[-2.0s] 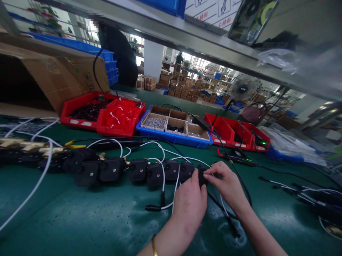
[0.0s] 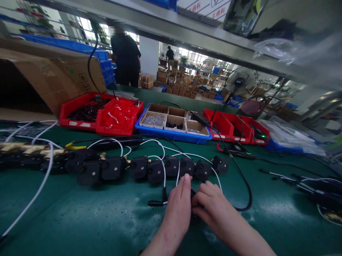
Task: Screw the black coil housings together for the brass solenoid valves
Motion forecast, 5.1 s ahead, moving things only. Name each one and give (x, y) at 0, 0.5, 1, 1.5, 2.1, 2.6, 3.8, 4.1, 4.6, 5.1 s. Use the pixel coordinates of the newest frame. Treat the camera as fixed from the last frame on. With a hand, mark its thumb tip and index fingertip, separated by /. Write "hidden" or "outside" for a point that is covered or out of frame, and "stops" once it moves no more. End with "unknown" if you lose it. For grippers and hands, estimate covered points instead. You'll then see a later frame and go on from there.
small black cup of screws: (193, 204) (197, 207) (204, 200) hidden hidden hidden (200, 200) (191, 202) (185, 207) (184, 209)
left hand: (186, 177)/(191, 178) (194, 180)/(196, 176) (199, 177)/(197, 166) (200, 177)/(198, 166) (199, 177)/(199, 166) (199, 178)/(199, 166) (194, 171)/(198, 169) (181, 170)/(190, 170) (177, 175)/(183, 175) (179, 176)/(184, 177)
right hand: (197, 208)/(194, 208) (200, 197)/(198, 203) (207, 170)/(206, 171) (202, 167)/(205, 168) (203, 167)/(205, 168) (205, 168)/(204, 169) (210, 177)/(209, 177) (196, 200)/(190, 200) (189, 204)/(185, 207) (184, 206)/(181, 207)

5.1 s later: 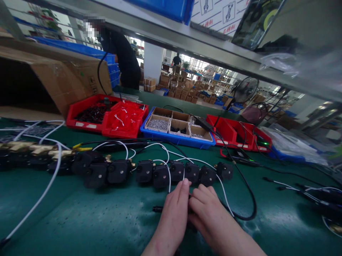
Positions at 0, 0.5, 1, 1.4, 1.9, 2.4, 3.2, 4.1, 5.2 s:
small black cup of screws: (191, 216) (190, 218) (192, 213) (192, 206) hidden hidden hidden (187, 202) (188, 202)
left hand: (186, 181)/(189, 182) (187, 181)/(193, 186) (187, 183)/(195, 183) (189, 182)/(196, 181) (189, 184)/(188, 167) (189, 181)/(189, 167) (189, 181)/(188, 166) (183, 173)/(186, 166) (186, 179)/(191, 176)
right hand: (190, 212)/(187, 214) (193, 209)/(191, 216) (195, 194)/(194, 198) (193, 181)/(193, 184) (190, 171)/(192, 172) (190, 171)/(191, 170) (193, 169)/(193, 169) (188, 192)/(185, 195) (193, 174)/(192, 173)

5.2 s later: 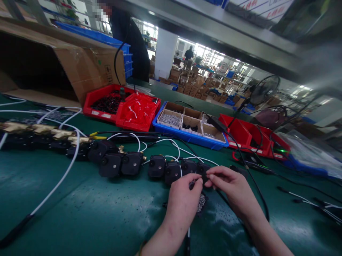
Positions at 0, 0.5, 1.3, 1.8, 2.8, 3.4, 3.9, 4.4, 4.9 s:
small black cup of screws: (200, 203) hidden hidden hidden hidden (195, 202) (182, 203) hidden hidden
left hand: (200, 179)/(204, 176) (200, 179)/(199, 165) (201, 181)/(200, 165) (201, 180)/(201, 165) (201, 181)/(200, 165) (197, 183)/(197, 169) (183, 184)/(182, 167) (185, 176)/(183, 161) (185, 177)/(186, 165)
right hand: (208, 175)/(206, 174) (205, 173)/(204, 172) (205, 168)/(204, 170) (202, 176)/(201, 173) (203, 167)/(207, 171) (215, 220)/(209, 221) (208, 212)/(206, 218) (188, 169)/(190, 170) (187, 166)/(190, 165)

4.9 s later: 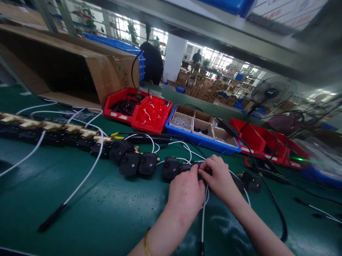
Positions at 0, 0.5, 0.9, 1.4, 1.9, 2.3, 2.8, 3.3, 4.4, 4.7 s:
small black cup of screws: hidden hidden hidden hidden (181, 230) (179, 225) (171, 201) hidden hidden (169, 198)
left hand: (199, 180)/(199, 168) (199, 178)/(196, 164) (184, 187)/(190, 181) (178, 190)/(184, 188) (177, 195)/(183, 194) (176, 186)/(184, 202) (176, 191)/(176, 172) (177, 185)/(180, 167) (178, 180)/(183, 169) (167, 174)/(172, 170)
right hand: (199, 169)/(203, 169) (206, 165)/(208, 163) (192, 220)/(187, 221) (184, 227)/(180, 227) (182, 227)/(178, 228) (184, 206)/(180, 209) (187, 186)/(187, 185) (186, 177)/(185, 179) (182, 172)/(188, 172) (189, 176)/(189, 178)

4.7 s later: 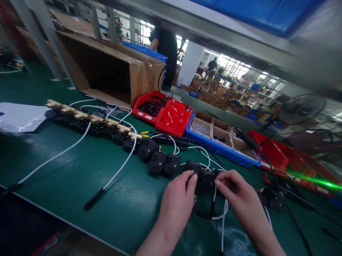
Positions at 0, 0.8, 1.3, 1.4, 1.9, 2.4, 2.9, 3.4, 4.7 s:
small black cup of screws: (194, 200) (190, 214) (190, 201) (191, 200) (188, 201) (186, 201) (183, 201) (173, 213) (164, 192)
left hand: (193, 176)/(196, 173) (182, 176)/(192, 189) (188, 179)/(185, 165) (187, 179)/(185, 165) (188, 180)/(188, 166) (188, 179)/(188, 166) (179, 173)/(184, 172) (167, 173)/(179, 178) (159, 168)/(166, 162)
right hand: (215, 181)/(214, 183) (194, 202)/(190, 207) (197, 171)/(195, 169) (196, 170)/(195, 170) (190, 167)/(195, 170) (188, 164)/(192, 165) (196, 174)/(196, 176) (178, 200)/(175, 207) (168, 159)/(171, 161)

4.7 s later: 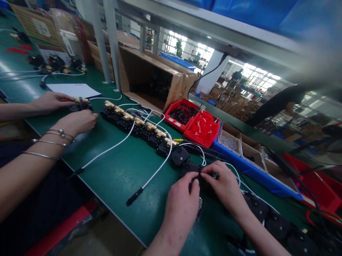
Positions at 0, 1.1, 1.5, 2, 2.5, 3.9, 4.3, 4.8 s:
small black cup of screws: (200, 206) (203, 211) (203, 212) (198, 215) (194, 218) (189, 196) (189, 195) (180, 205)
left hand: (196, 179)/(200, 173) (199, 183)/(202, 177) (199, 185)/(202, 178) (188, 178)/(198, 182) (185, 177)/(195, 183) (184, 176)/(187, 164) (184, 176)/(186, 165) (173, 175)/(181, 174)
right hand: (202, 171)/(204, 173) (202, 172)/(203, 175) (201, 168)/(205, 166) (203, 206)/(199, 205) (196, 210)/(193, 215) (191, 170)/(188, 174) (192, 167)/(193, 168) (182, 207)/(176, 209)

